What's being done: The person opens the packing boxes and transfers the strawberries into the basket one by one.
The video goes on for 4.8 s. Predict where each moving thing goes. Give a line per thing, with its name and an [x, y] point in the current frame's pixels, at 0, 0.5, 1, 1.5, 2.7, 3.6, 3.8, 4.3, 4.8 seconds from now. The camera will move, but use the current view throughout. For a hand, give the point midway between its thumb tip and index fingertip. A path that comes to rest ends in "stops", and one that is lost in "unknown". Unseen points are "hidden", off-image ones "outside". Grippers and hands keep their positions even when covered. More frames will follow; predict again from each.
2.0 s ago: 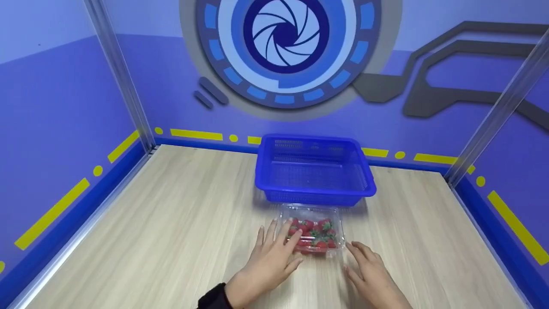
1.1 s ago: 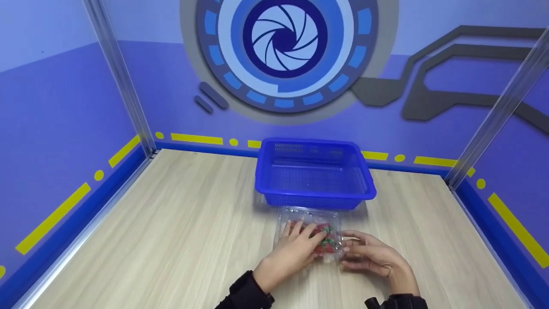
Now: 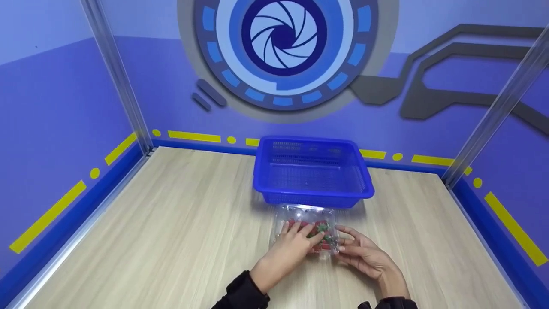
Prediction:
clear plastic clamshell box: [306, 230] [305, 229] [304, 229] [303, 229] [305, 230] [308, 234] [307, 237] [308, 245] [305, 247]
left hand: [319, 243] [320, 241] [321, 239] [318, 231] [296, 235] [294, 225] [293, 217] [279, 205] [262, 219]
right hand: [340, 240] [339, 239] [336, 238] [335, 240] [336, 241] [339, 242] [339, 245] [348, 249] [353, 246]

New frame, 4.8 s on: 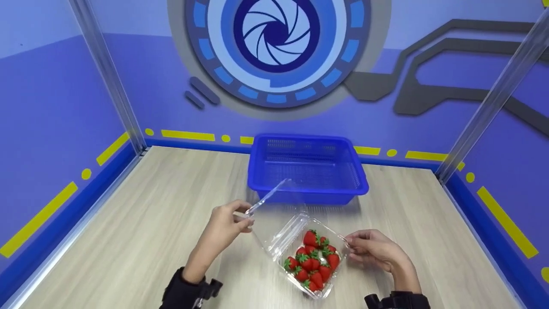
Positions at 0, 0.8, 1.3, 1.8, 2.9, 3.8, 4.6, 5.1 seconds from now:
red strawberry: hidden hidden hidden hidden [315, 229] [319, 223] [325, 179] [326, 190]
left hand: [257, 217] [242, 254] [247, 219] [257, 180] [255, 184] stops
right hand: [348, 243] [335, 214] [342, 214] [323, 226] [308, 230] [317, 226] [327, 183] [327, 194]

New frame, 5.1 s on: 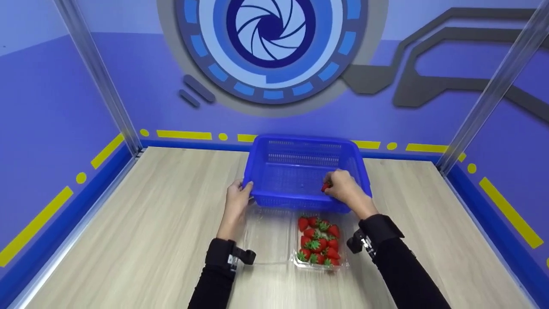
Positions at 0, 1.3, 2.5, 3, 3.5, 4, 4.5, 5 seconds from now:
red strawberry: [319, 245] [311, 244] hidden hidden hidden [316, 239] [318, 235] [319, 233]
right hand: [328, 190] [316, 251] [318, 247] [319, 249] [321, 246] [316, 245] [318, 239] [318, 236]

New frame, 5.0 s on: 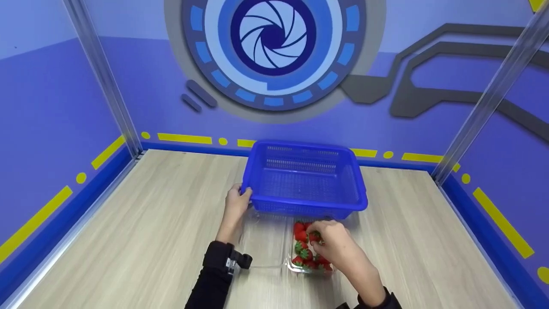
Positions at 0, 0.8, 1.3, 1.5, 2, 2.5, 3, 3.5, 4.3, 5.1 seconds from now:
red strawberry: [315, 237] [331, 196] [336, 194] [336, 194] hidden hidden hidden hidden hidden hidden
right hand: [314, 241] [330, 199] [335, 197] [334, 197] [335, 197] [320, 223] [305, 256] [307, 260] stops

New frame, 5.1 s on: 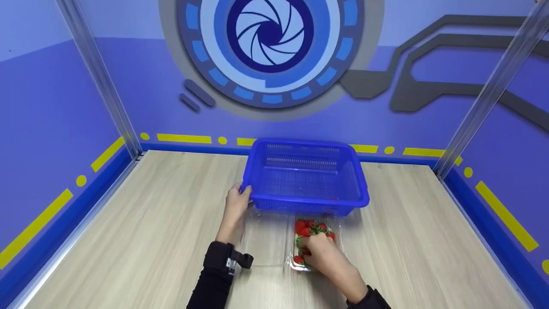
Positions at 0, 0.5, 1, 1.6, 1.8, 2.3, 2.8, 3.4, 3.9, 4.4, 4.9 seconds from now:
red strawberry: [305, 250] [312, 243] [337, 225] [340, 219] [332, 208] [327, 188] [325, 187] hidden hidden hidden hidden
right hand: [311, 257] [311, 249] [336, 229] [338, 222] [331, 210] [326, 190] [325, 190] [326, 190] [326, 194] [305, 242] [303, 248]

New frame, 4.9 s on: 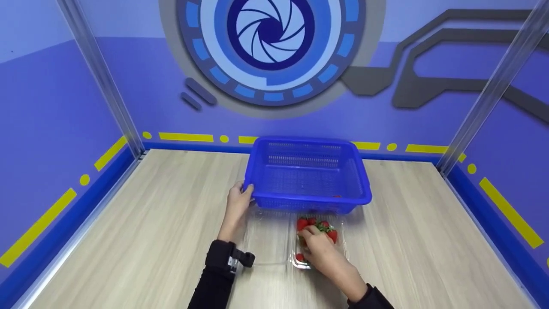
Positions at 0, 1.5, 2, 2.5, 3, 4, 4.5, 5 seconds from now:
red strawberry: [304, 239] [314, 232] [339, 224] [338, 226] [328, 228] [333, 171] [334, 174] [307, 186]
right hand: [305, 246] [313, 235] [334, 229] [334, 230] [325, 233] [334, 175] [335, 177] [336, 179]

